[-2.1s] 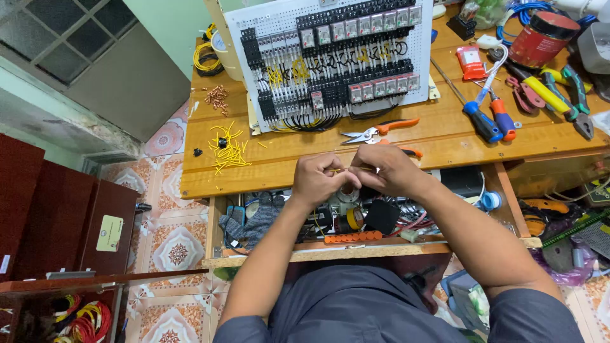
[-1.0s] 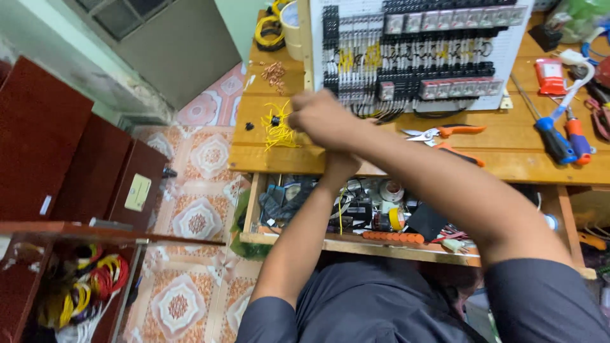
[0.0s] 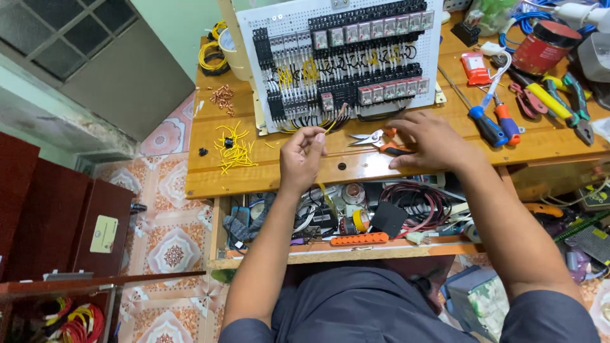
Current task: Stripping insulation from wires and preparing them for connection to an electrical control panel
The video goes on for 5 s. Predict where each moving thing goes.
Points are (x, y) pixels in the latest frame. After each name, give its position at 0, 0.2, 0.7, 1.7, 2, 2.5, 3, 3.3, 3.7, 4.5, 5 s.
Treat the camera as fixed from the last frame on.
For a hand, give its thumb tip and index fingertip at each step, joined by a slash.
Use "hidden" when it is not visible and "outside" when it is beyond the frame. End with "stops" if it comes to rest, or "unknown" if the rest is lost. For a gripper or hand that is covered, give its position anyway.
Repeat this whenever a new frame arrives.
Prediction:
orange-handled snips: (385, 142) (383, 144) (409, 128) (403, 139) (400, 140) (398, 142) (401, 142) (398, 148) (397, 141) stops
long yellow wire: (318, 167) (318, 165) (328, 158) (364, 150) (377, 150) (383, 133) (380, 137) (373, 143) (366, 146) (376, 134) (373, 140)
left hand: (321, 136)/(325, 129) (322, 135)/(328, 125) (340, 112)/(345, 102) (384, 119)/(386, 119) (385, 120)/(386, 120) (391, 126)/(389, 125) (391, 129)/(393, 132) (402, 145)/(379, 144) (397, 140)/(364, 148) (379, 132)/(387, 131) (403, 150)/(379, 150)
right hand: (388, 168)/(387, 126) (387, 162)/(387, 131) (406, 138)/(391, 134) (389, 147)/(390, 118) (387, 151)/(387, 123) (388, 156)/(388, 134) (392, 151)/(393, 130) (388, 162)/(385, 143) (385, 158)/(386, 144) (390, 159)/(387, 129) (389, 161)/(383, 136)

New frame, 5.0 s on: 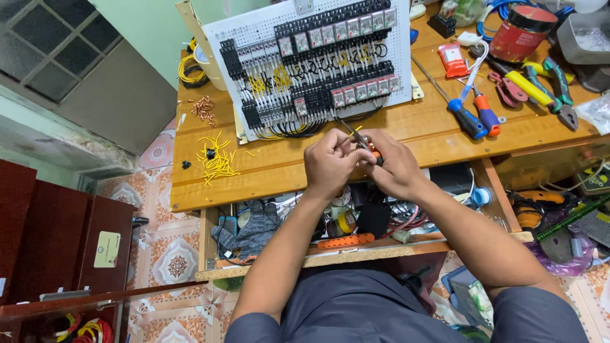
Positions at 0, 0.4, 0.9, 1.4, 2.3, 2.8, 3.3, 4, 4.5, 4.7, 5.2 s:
orange-handled snips: (365, 144) (361, 136) (269, 142) (289, 158) (301, 147) (301, 147) (301, 147) (295, 154) (340, 138) (364, 127) (357, 132)
long yellow wire: (342, 143) (322, 156) (236, 204) (233, 222) (226, 221) (234, 194) (184, 207) (237, 193) (287, 151) (303, 160) (320, 156)
left hand: (373, 151)/(349, 153) (346, 149)/(318, 168) (213, 147)/(229, 153) (237, 174)/(247, 166) (298, 191)/(287, 187) (253, 182)/(237, 189) (159, 190)/(140, 170) (232, 174)/(220, 138) (281, 146)/(281, 125) (301, 135)/(304, 121) (318, 116)/(322, 113)
right hand: (362, 162)/(353, 138) (355, 160)/(349, 138) (280, 159)/(280, 145) (295, 168)/(294, 145) (288, 191)/(298, 193) (259, 192)/(266, 188) (223, 162)/(218, 153) (305, 174)/(294, 148) (349, 147)/(337, 131) (361, 150)/(355, 142) (355, 154)/(353, 147)

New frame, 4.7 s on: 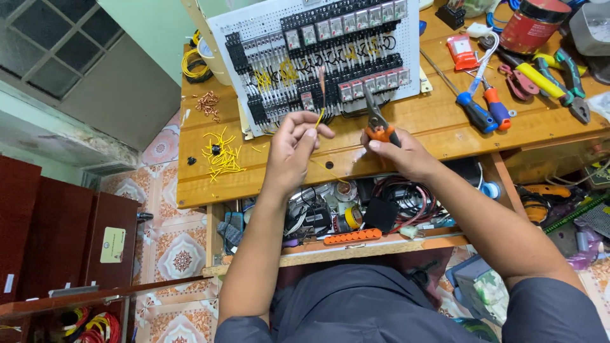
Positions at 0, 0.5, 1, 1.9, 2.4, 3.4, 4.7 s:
orange-handled snips: (377, 122) (372, 127) (380, 130) (377, 136) (375, 137) (379, 136) (379, 130)
long yellow wire: (315, 155) (331, 151) (348, 139) (353, 129) (343, 133) (342, 157) (349, 129)
left hand: (313, 130)/(316, 116) (330, 110)/(334, 108) (356, 116)/(356, 115) (351, 120)/(358, 121) (372, 134)/(346, 134) (351, 124)/(360, 125) (380, 133)/(343, 143)
right hand: (372, 145)/(365, 137) (367, 149)/(364, 141) (368, 146)/(362, 110) (367, 154)/(362, 122) (364, 159)/(360, 137) (368, 154)/(360, 120) (366, 152)/(365, 120)

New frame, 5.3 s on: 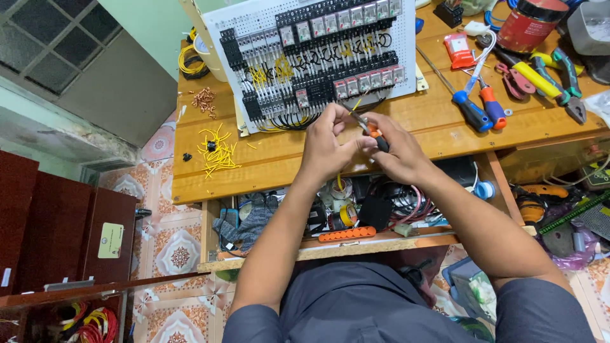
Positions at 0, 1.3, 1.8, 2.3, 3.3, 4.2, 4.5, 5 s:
orange-handled snips: (370, 130) (354, 155) (349, 169) (358, 200) (366, 199) (358, 188) (354, 190) (359, 188)
long yellow wire: (340, 143) (306, 172) (315, 179) (300, 198) (295, 212) (297, 196) (276, 201) (212, 197)
left hand: (374, 140)/(350, 121) (310, 129)/(309, 113) (331, 135)/(323, 106) (337, 120)/(328, 88) (340, 122)/(351, 102) (331, 177)/(334, 149) (294, 159)/(289, 133) (213, 144)/(202, 136)
right hand: (366, 149)/(361, 117) (357, 176)/(336, 150) (361, 183)/(337, 165) (368, 210)/(344, 204) (374, 205)/(349, 204) (363, 201)/(342, 192) (365, 203)/(343, 192) (369, 203)/(346, 183)

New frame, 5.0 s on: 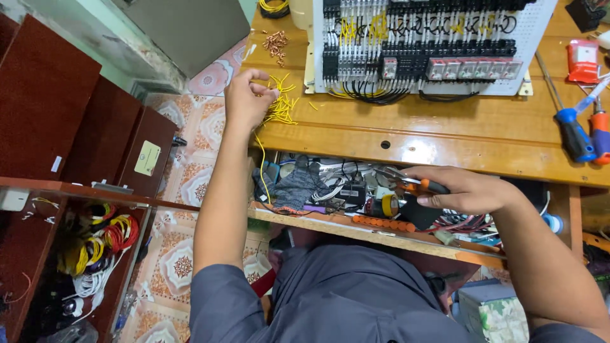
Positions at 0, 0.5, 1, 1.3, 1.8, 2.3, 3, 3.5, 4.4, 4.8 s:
orange-handled snips: (417, 183) (444, 145) (454, 148) (469, 144) (482, 135) (467, 131) (450, 138) (446, 133) (443, 143) (445, 137)
long yellow wire: (261, 148) (375, 148) (416, 143) (436, 140) (452, 142) (391, 116) (435, 111) (439, 116) (419, 130) (414, 129)
left hand: (277, 93)/(268, 82) (368, 87)/(369, 58) (425, 69)/(425, 42) (310, 16)/outside (450, 138)/(454, 128) (395, 91)/(399, 89) (450, 106)/(452, 106) (443, 114)/(443, 113) (445, 139)/(421, 133) (449, 132)/(406, 134)
right hand: (423, 201)/(403, 174) (415, 168)/(413, 144) (417, 169)/(419, 164) (426, 165)/(429, 158) (439, 149)/(439, 148) (449, 146)/(441, 129) (437, 152)/(437, 116) (429, 153)/(432, 118) (428, 158)/(432, 125) (430, 156)/(437, 119)

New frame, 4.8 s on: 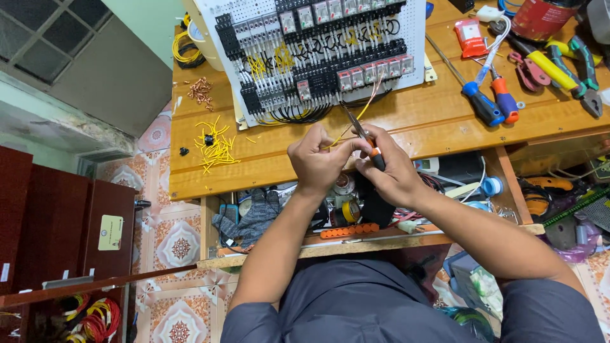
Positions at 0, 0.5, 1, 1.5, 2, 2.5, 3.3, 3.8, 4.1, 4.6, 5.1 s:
orange-handled snips: (367, 141) (372, 138) (373, 143) (373, 136) (379, 133) (377, 135) (375, 135) (375, 132) (374, 132) (375, 130) (371, 136)
long yellow wire: (335, 142) (345, 130) (350, 133) (346, 138) (362, 120) (362, 124) (346, 136) (358, 119) (356, 122) (353, 129) (348, 130)
left hand: (366, 136)/(330, 149) (346, 126)/(354, 123) (381, 145)/(345, 148) (370, 138)/(337, 159) (356, 123)/(361, 125) (356, 125)/(360, 127) (378, 139)/(338, 148) (360, 128)/(357, 124) (364, 135)/(355, 127) (375, 151)/(364, 136) (376, 135)/(351, 149)
right hand: (360, 161)/(355, 127) (363, 157)/(356, 127) (364, 161)/(356, 127) (364, 165)/(361, 130) (373, 147)/(371, 112) (370, 154)/(366, 117) (366, 156)/(364, 120) (370, 146)/(366, 113) (377, 146)/(368, 112) (380, 142)/(370, 111) (367, 160)/(356, 127)

